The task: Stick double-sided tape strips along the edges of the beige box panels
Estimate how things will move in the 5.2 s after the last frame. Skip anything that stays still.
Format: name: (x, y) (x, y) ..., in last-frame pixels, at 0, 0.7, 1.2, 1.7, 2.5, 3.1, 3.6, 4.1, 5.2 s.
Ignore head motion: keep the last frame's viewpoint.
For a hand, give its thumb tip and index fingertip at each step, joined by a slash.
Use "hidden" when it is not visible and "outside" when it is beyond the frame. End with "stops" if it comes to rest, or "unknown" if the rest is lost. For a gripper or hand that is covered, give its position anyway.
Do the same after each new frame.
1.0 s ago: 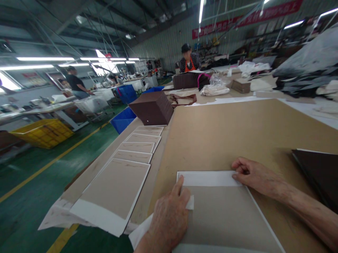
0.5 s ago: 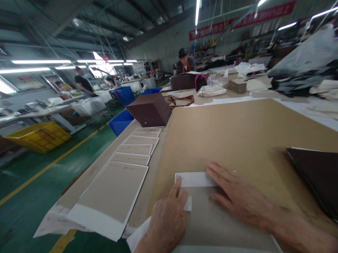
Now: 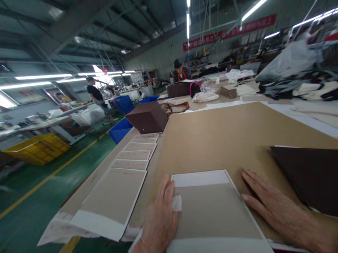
beige panel with dark brown back: (211, 214) (157, 206) (193, 225) (195, 218) (193, 208) stops
bunch of white tape strips: (172, 207) outside (158, 230) (184, 215) (186, 218) stops
left hand: (177, 206)/(178, 187) (136, 222)/(139, 216) unknown
right hand: (243, 196)/(241, 174) (265, 193)/(256, 174) (231, 217)/(220, 204) (215, 203)/(205, 193) (175, 170)/(175, 164) (178, 181)/(174, 178) (174, 170)/(179, 169) (172, 169)/(177, 165) (182, 183)/(177, 175)

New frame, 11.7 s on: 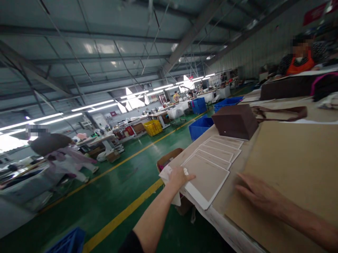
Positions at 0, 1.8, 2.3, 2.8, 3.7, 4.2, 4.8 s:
beige panel with dark brown back: (205, 179) hidden hidden outside outside outside outside
bunch of white tape strips: (181, 177) hidden hidden (284, 233) (298, 231) (280, 226) (285, 231)

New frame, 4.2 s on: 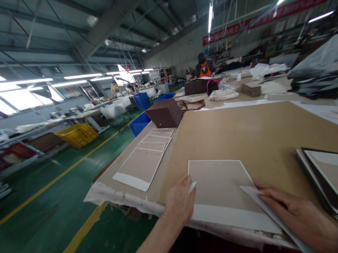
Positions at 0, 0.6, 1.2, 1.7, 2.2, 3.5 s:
beige panel with dark brown back: (224, 191) (233, 204) stops
white tape strip: (272, 214) (262, 192) (220, 172) (219, 172) (223, 170) (220, 172)
left hand: (194, 189)/(195, 181) (195, 191)/(196, 190) (196, 193)/(198, 187) (196, 194)/(199, 185) (194, 193)/(198, 185) (189, 193)/(196, 188)
right hand: (261, 200)/(253, 196) (234, 178)/(239, 184) (205, 170)/(206, 168) (205, 170)/(206, 168) (218, 170)/(215, 166) (244, 170)/(242, 164)

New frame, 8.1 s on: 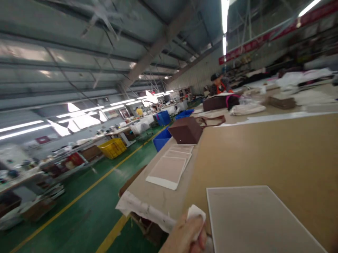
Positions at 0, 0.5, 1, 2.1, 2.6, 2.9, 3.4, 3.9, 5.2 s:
beige panel with dark brown back: (254, 225) (254, 225) (254, 225) (254, 225) (254, 225) (254, 225) (265, 236) (262, 232) (262, 232)
bunch of white tape strips: (195, 216) (237, 228) (237, 237) (238, 233) (219, 229) (224, 231) (218, 230) (225, 228) (223, 222)
white tape strip: hidden hidden (251, 223) (247, 238) (317, 252) outside (259, 202) (236, 193) (239, 192)
left hand: (203, 215)/(206, 226) (250, 217)/(248, 228) (257, 227)/(235, 221) (258, 222)/(249, 210) (227, 210)/(230, 225) (252, 235)/(241, 246) (211, 225)/(218, 230) (218, 222)/(222, 219) (210, 223)/(220, 219)

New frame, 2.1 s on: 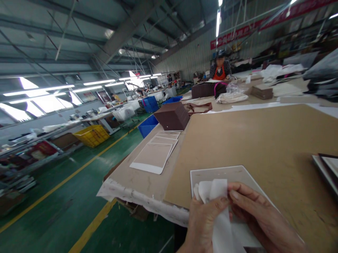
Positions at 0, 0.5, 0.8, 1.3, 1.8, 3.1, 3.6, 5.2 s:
bunch of white tape strips: (214, 207) (198, 207) (201, 208) (196, 206) (202, 203) (201, 199) (203, 200) hidden
white tape strip: (221, 211) (273, 214) (240, 232) (233, 180) (215, 173) stops
left hand: (232, 197)/(224, 187) (206, 190)/(207, 201) (225, 208)/(215, 217) (191, 203)/(197, 206) (197, 199)/(200, 196) (190, 201)/(199, 197) (188, 202)/(197, 195) unknown
right hand: (229, 193)/(224, 192) (246, 180)/(248, 189) (227, 212)/(229, 222) (225, 173)/(231, 182) (209, 171)/(217, 174) (237, 169)/(236, 166) (241, 170)/(241, 166) (239, 175)/(235, 175)

